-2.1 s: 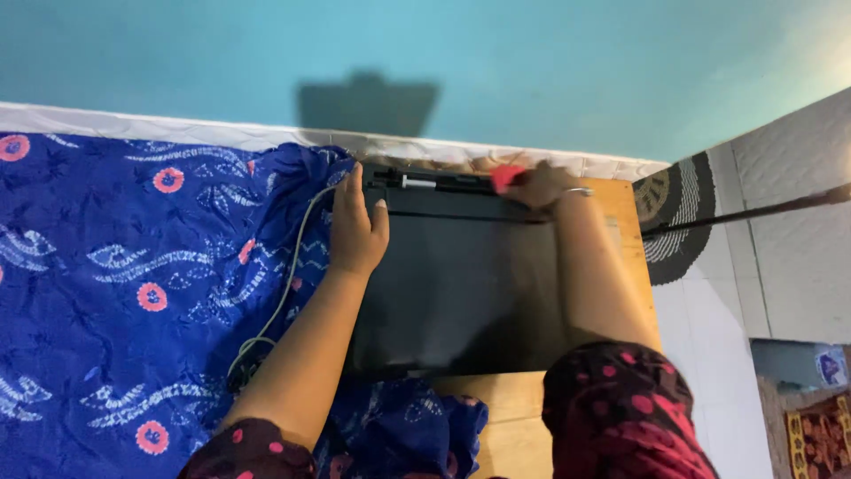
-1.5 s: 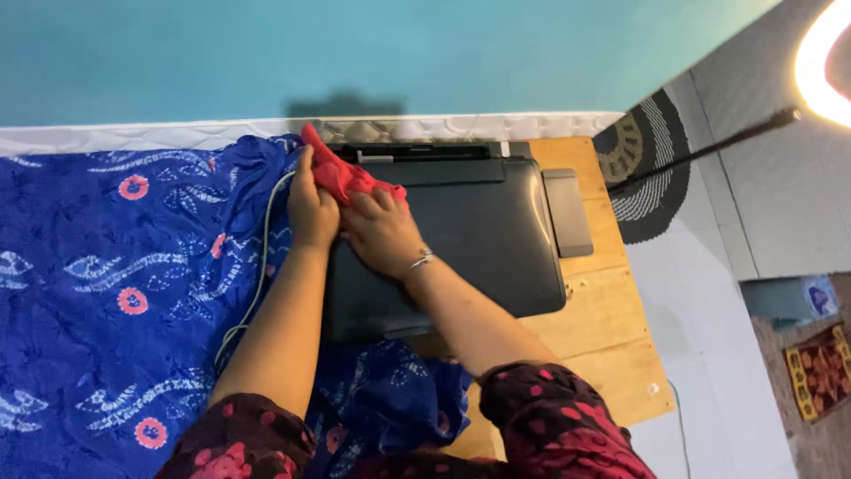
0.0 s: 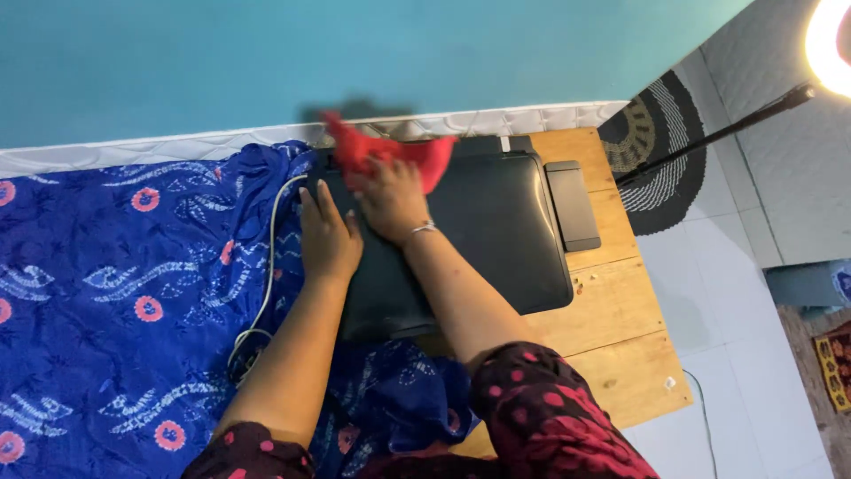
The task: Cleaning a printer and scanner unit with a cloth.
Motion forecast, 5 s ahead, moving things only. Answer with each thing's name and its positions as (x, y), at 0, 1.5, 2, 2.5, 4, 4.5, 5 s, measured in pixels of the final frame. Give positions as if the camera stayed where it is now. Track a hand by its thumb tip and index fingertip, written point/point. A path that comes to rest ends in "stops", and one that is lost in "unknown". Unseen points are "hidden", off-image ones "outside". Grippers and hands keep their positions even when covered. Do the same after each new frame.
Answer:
black printer and scanner unit: (449, 239) (432, 230) (430, 242) (437, 240) (113, 353) outside (122, 378)
red cleaning cloth: (386, 154) (522, 342) stops
left hand: (351, 213)/(318, 180) (327, 201)/(310, 183) (335, 177)/(323, 161) (336, 184)/(326, 164) outside outside outside
right hand: (374, 189)/(376, 175) (516, 374)/(523, 359) (554, 277)/(535, 276) (551, 271)/(533, 266) (323, 338)/(291, 323) (173, 360)/(140, 366) (248, 319)/(231, 322)

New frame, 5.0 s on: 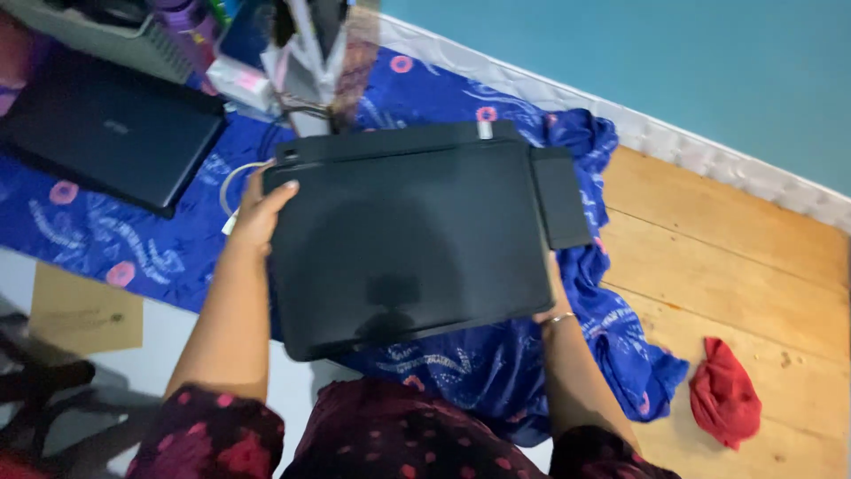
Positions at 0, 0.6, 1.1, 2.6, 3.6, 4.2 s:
black printer and scanner unit: (412, 239) (467, 221) (403, 230) (345, 250) (353, 236) (359, 231)
left hand: (294, 186)/(281, 161) (358, 163)/(340, 140) (278, 170)/(263, 146) (226, 141)/(239, 113) (269, 155)/(272, 132) (287, 148)/(292, 131)
right hand: (546, 243)/(519, 240) (582, 252)/(559, 239) (538, 233)/(503, 223) (510, 316)/(484, 293) (460, 283)/(451, 265) (465, 278)/(454, 266)

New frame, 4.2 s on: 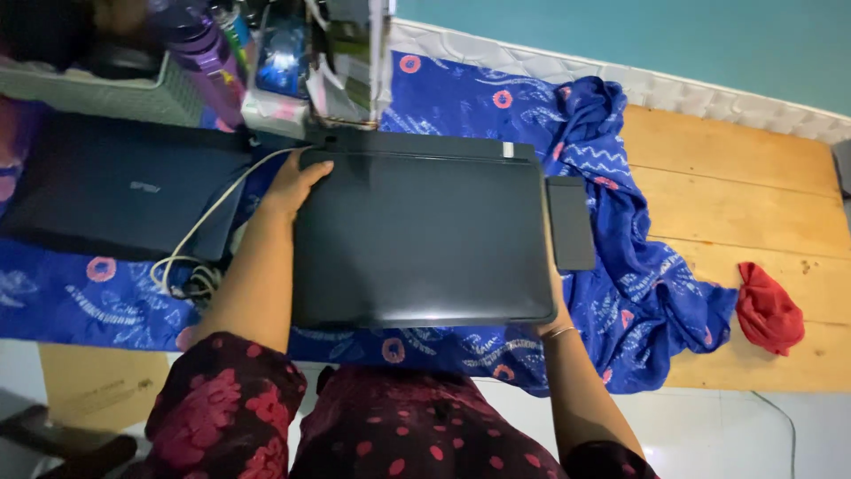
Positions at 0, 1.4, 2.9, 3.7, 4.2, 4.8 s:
red cleaning cloth: (769, 310) (769, 310) (769, 310) (776, 306) (679, 165) (577, 158)
left hand: (329, 164)/(323, 145) (321, 194)/(305, 173) (494, 183)/(497, 166) (536, 228)/(525, 194) (530, 224)/(507, 188) (536, 213)/(505, 189)
right hand: (535, 254)/(518, 244) (524, 259)/(507, 249) (693, 302)/(714, 292) (735, 290)/(740, 291) (623, 174)/(628, 158) (541, 154)/(544, 153)

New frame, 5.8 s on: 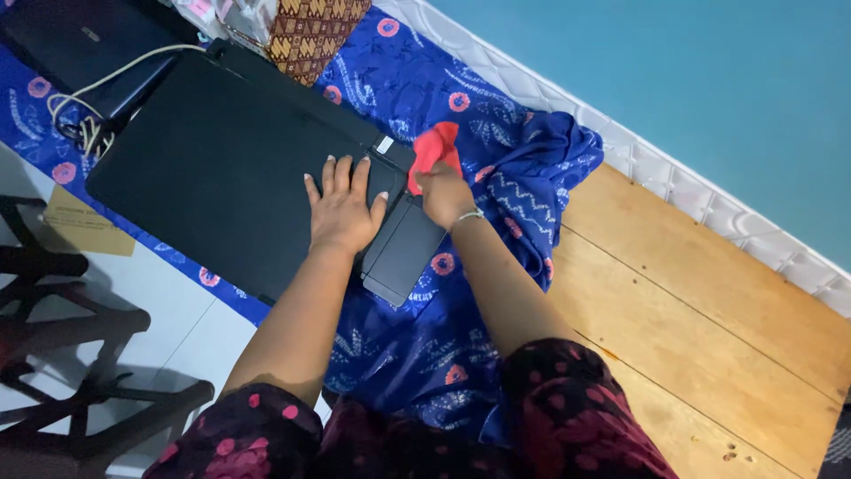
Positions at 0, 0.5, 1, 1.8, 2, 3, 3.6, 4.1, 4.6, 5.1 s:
red cleaning cloth: (435, 154) (436, 165) (437, 157) (414, 157) (423, 119) (433, 149) (409, 144) (411, 150) (433, 169) (408, 161)
left hand: (383, 196)/(362, 158) (386, 197)/(365, 159) (389, 193)/(368, 155) (397, 201)/(368, 155) (399, 198)/(370, 154) (357, 128)/(354, 98) (359, 132)/(353, 105) stops
right hand: (427, 181)/(420, 172) (443, 181)/(429, 182) (438, 183)/(426, 178) (421, 156)/(421, 153) (415, 121)/(408, 111) (407, 144)/(404, 138) (405, 153)/(387, 148) (391, 147)/(385, 144) (405, 161)/(400, 165) (393, 152)/(391, 151)

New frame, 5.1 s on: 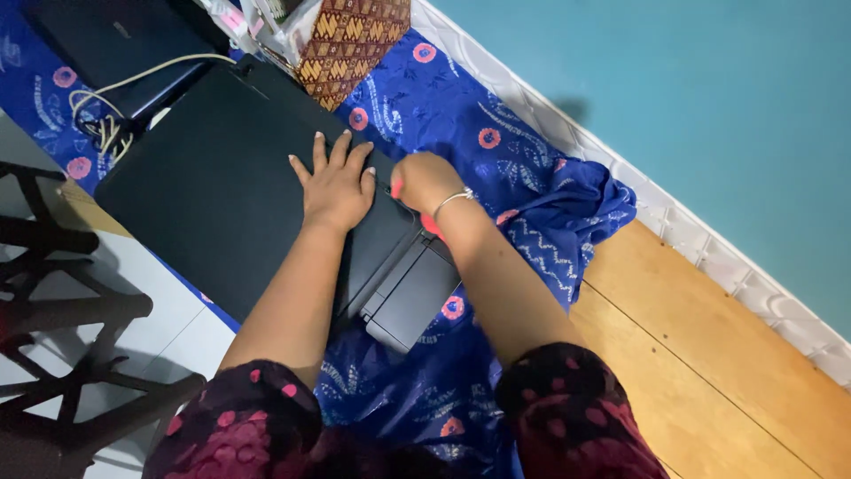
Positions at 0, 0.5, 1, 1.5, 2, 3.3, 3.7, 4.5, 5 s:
red cleaning cloth: (420, 210) (446, 214) (468, 229) (470, 208) (478, 220) (426, 323) (362, 253) (295, 210) (295, 210)
blue patterned tablecloth: (459, 317) (459, 317) (459, 317) (459, 317) (459, 317) (459, 317) (441, 313) (488, 318) (488, 284)
left hand: (370, 173)/(367, 146) (370, 175)/(368, 148) (370, 174)/(368, 147) (370, 172)/(368, 145) (339, 193)/(339, 174) (383, 380)/(377, 318) (303, 257)/(309, 238) (465, 410)/(491, 386) outside
right hand: (406, 192)/(404, 190) (426, 197)/(420, 190) (459, 213)/(445, 207) (444, 235)/(431, 234) (437, 250)/(428, 244) (429, 351)/(434, 324) (526, 318)/(545, 307) (692, 472)/(700, 468) outside

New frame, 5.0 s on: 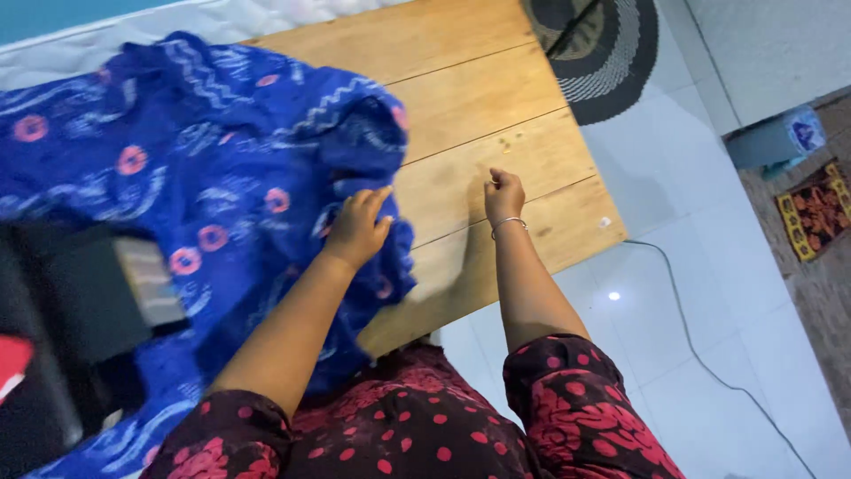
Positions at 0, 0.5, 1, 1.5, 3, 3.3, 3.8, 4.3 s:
blue patterned tablecloth: (206, 213) (226, 221) stops
small bits of debris: (507, 142) (494, 157) (480, 173) (460, 180) hidden (43, 393) hidden hidden
left hand: (389, 220)/(388, 190) (471, 179)/(480, 160) (474, 183)/(473, 183) (459, 169)/(463, 167) (272, 215)/(278, 216) (10, 379)/(18, 363) outside outside
right hand: (486, 181)/(490, 169) (498, 152)/(504, 128) (500, 175)/(491, 162) (490, 160)/(486, 153) (258, 257)/(245, 251) (50, 376)/(7, 377) outside outside

